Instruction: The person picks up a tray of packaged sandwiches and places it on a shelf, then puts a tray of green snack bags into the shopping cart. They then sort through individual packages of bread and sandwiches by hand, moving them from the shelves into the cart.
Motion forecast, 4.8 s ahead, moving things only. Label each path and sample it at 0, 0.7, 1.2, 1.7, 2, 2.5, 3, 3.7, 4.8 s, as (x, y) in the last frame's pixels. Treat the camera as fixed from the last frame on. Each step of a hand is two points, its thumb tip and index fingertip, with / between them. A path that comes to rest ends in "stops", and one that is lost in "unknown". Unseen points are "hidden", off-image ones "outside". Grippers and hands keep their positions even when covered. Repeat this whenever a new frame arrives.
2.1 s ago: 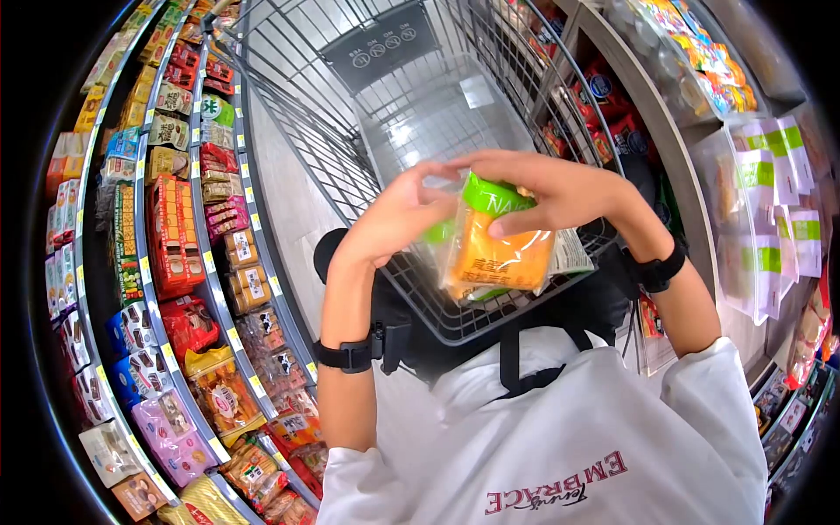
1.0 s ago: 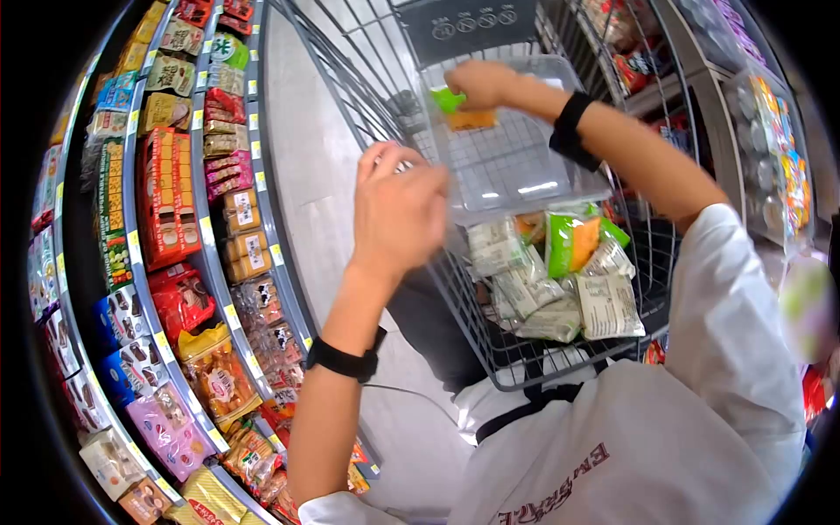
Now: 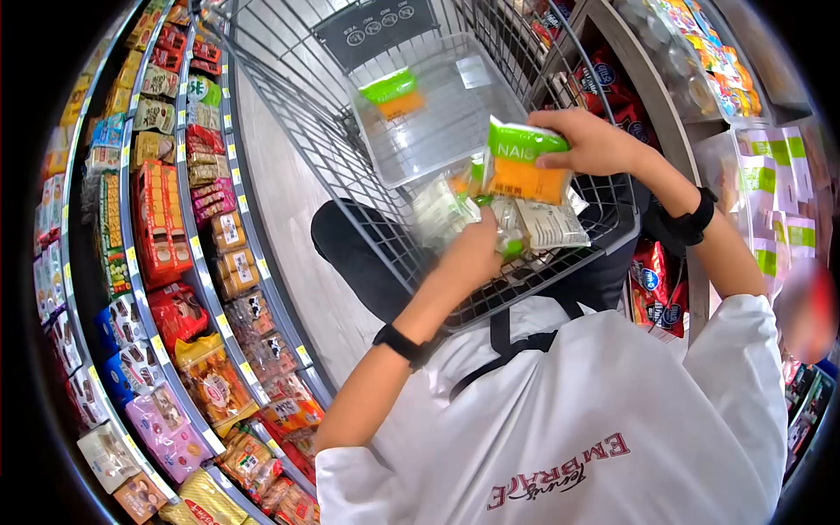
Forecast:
green-topped bread packet: (528, 163) (535, 169) (435, 143) (385, 110) (387, 104) (395, 103) stops
green-topped bread packet: (508, 234) (487, 215) (466, 159) (395, 123) (394, 116) (401, 115) stops
pair of green-topped bread packets: hidden hidden hidden (447, 140) (447, 140) (482, 162) (489, 173) (473, 166) (409, 134)
left hand: (492, 247)/(491, 222) (492, 191)/(468, 178) (452, 164)/(411, 135) (338, 126)/(341, 120) (337, 125)/(342, 121) (340, 126)/(346, 128) stops
right hand: (543, 155)/(529, 126) (500, 223)/(480, 179) (472, 172)/(446, 116) (391, 125)/(376, 96) (400, 105)/(388, 69) (522, 174)/(521, 161) (516, 185)/(500, 155) (500, 178)/(472, 140) (427, 142)/(434, 122)

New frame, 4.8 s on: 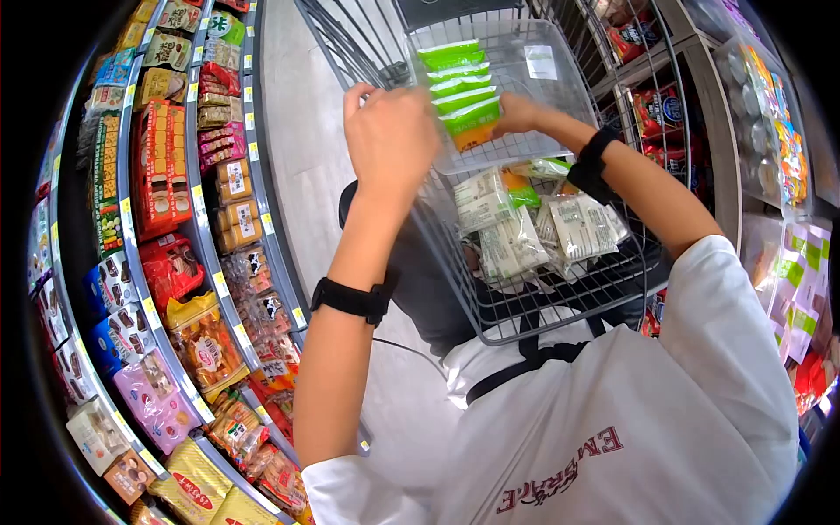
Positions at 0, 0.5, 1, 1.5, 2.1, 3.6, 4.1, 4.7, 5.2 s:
green-topped bread packet: (482, 199) (482, 199) (485, 192) (518, 198) (537, 199) (470, 134) (468, 141) stops
green-topped bread packet: (541, 169) (542, 171) (572, 187) (632, 189) (601, 217) (474, 152) stops
green-topped bread packet: (518, 188) (518, 188) (518, 188) (518, 188) (518, 188) (518, 188) (518, 188) (518, 188) (497, 194)
left hand: (417, 103)/(422, 107) (423, 107)/(430, 110) (492, 228)/(508, 202) (519, 210)/(515, 198) (574, 231)/(550, 181) (425, 107)/(427, 104) stops
right hand: (491, 133)/(499, 111) (572, 209)/(562, 187) (586, 214)/(586, 193) (641, 231)/(639, 207) (600, 280)/(602, 261) (492, 152)/(487, 113) (467, 125)/(479, 113) (462, 135)/(488, 133) (518, 210)/(520, 185)

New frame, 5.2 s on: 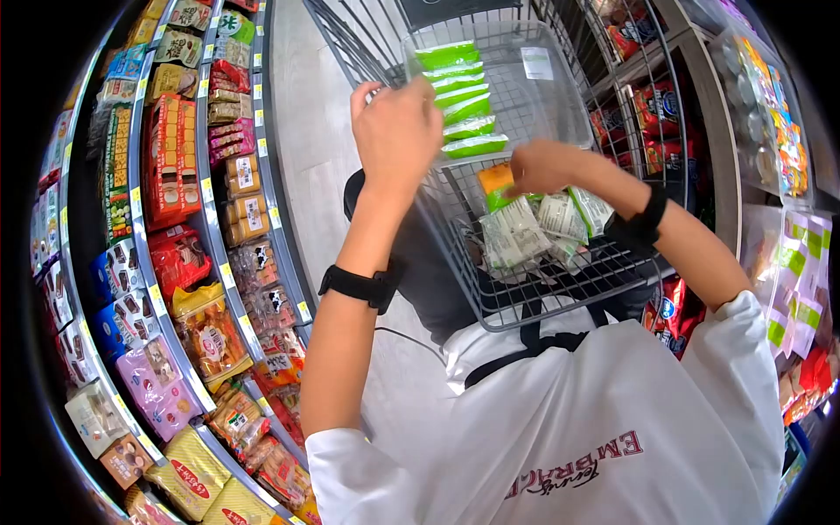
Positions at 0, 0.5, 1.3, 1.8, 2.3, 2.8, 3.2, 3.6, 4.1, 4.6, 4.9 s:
green-topped bread packet: (499, 185) (505, 200) (416, 228) (419, 232) (445, 231) hidden hidden hidden hidden hidden hidden
green-topped bread packet: (512, 232) (512, 232) (505, 217) (501, 203) (449, 225) (404, 284) (397, 268) (462, 221) hidden hidden hidden
green-topped bread packet: hidden hidden hidden (510, 245) (510, 245) (504, 245) (511, 216) (505, 234) (461, 263) (473, 242) (509, 210)
green-topped bread packet: hidden hidden hidden hidden hidden hidden hidden hidden (548, 209) (608, 195) (598, 143)
left hand: (427, 98)/(428, 96) (503, 172)/(500, 144) (379, 242)/(380, 211) (395, 244)/(378, 212) (457, 225)/(429, 193) (385, 293)/(386, 257) (386, 278)/(371, 240) (495, 230)/(452, 193) (453, 265)/(413, 220) (471, 238)/(426, 190) (498, 207)/(461, 174)
right hand: (517, 198)/(520, 175) (527, 221)/(513, 208) (525, 200)/(486, 170) (522, 199)/(505, 177) (530, 222)/(515, 184) (517, 236)/(489, 234) (511, 182)/(512, 183) (531, 174)/(523, 172) (558, 228)/(562, 206) (632, 163)/(606, 135) (643, 192)/(631, 127)

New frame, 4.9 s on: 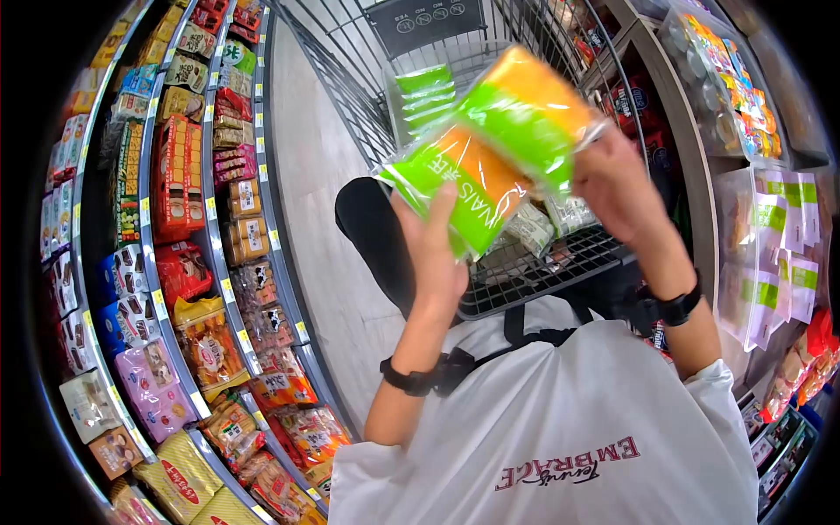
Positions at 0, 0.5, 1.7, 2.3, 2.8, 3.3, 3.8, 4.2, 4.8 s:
green-topped bread packet: (457, 184) hidden hidden hidden hidden (481, 82) stops
green-topped bread packet: (529, 118) (462, 176) (490, 88) (486, 99) (493, 86) (489, 93) stops
green-topped bread packet: hidden hidden hidden hidden hidden (536, 167) (539, 168) (538, 162) (470, 194)
left hand: (447, 182)/(420, 164) (421, 176)/(415, 152) (502, 90)/(507, 53) (492, 82)/(491, 46) (488, 77)/(491, 61) (527, 217)/(520, 203) (526, 183)/(528, 154) (527, 179)/(515, 173) (435, 185)/(449, 177)
right hand: (574, 150)/(563, 103) (514, 138)/(505, 129) (509, 86)/(500, 77) (494, 95)/(494, 100) (489, 78)/(487, 82) (578, 197)/(585, 181) (557, 205)/(563, 167) (552, 209)/(552, 171) (559, 202)/(541, 161)

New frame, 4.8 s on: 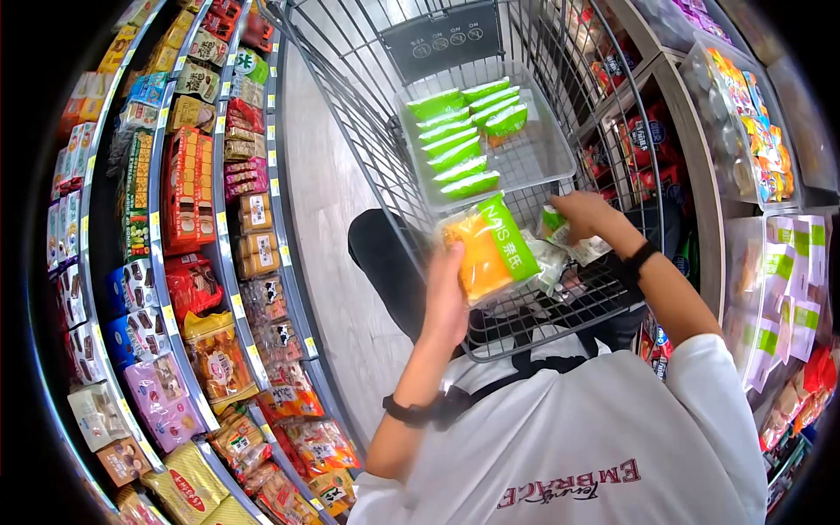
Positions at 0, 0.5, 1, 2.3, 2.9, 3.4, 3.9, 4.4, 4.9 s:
green-topped bread packet: (488, 248) (506, 255) (506, 239) (497, 223) (500, 184) (494, 130) (495, 138) (499, 135) (504, 131)
pair of green-topped bread packets: (567, 230) (580, 270) (598, 266) (557, 235) (541, 194) (510, 144) (507, 155) (523, 144) (513, 155)
left hand: (454, 238)/(467, 224) (481, 220)/(508, 210) (481, 227)/(488, 198) (503, 234)/(477, 204) (517, 178)/(485, 165) (504, 187)/(492, 167) (507, 189)/(488, 166) (519, 162)/(509, 138) (527, 208)/(524, 182)
right hand: (573, 242)/(557, 199) (596, 261)/(593, 261) (594, 249)/(570, 202) (563, 240)/(547, 204) (556, 180)/(527, 179) (533, 156)/(500, 117) (524, 164)/(500, 127) (529, 160)/(519, 126) (523, 144)/(512, 121)

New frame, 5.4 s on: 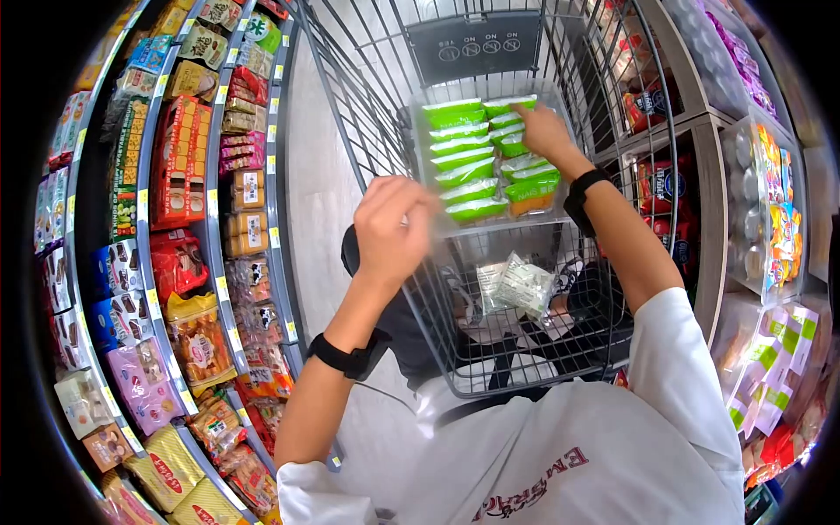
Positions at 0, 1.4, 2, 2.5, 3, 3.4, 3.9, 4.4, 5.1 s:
green-topped bread packet: (505, 121) (526, 116) stops
green-topped bread packet: (507, 133) (507, 133) (509, 133) (506, 124) (505, 121) (528, 127) stops
green-topped bread packet: (513, 146) (520, 143) (510, 147) (507, 135) (507, 135) (513, 143) (526, 135) stops
green-topped bread packet: (524, 164) (524, 164) (524, 164) (524, 164) (524, 164) (524, 164) (521, 171) (530, 159) (545, 171)
left hand: (413, 197)/(427, 205) (410, 194)/(422, 202) (412, 197)/(422, 204) (411, 194)/(421, 201) (412, 190)/(423, 198) (416, 186)/(425, 193) (422, 178)/(433, 186) (432, 165)/(443, 172) (434, 161)/(442, 166)
right hand: (532, 129)/(513, 104) (518, 154)/(497, 127) (525, 142)/(514, 127) (518, 133)/(510, 117) (522, 121)/(519, 113) (527, 139)/(527, 127) (533, 167)/(532, 152) (542, 149)/(538, 134) (546, 160)/(548, 154)

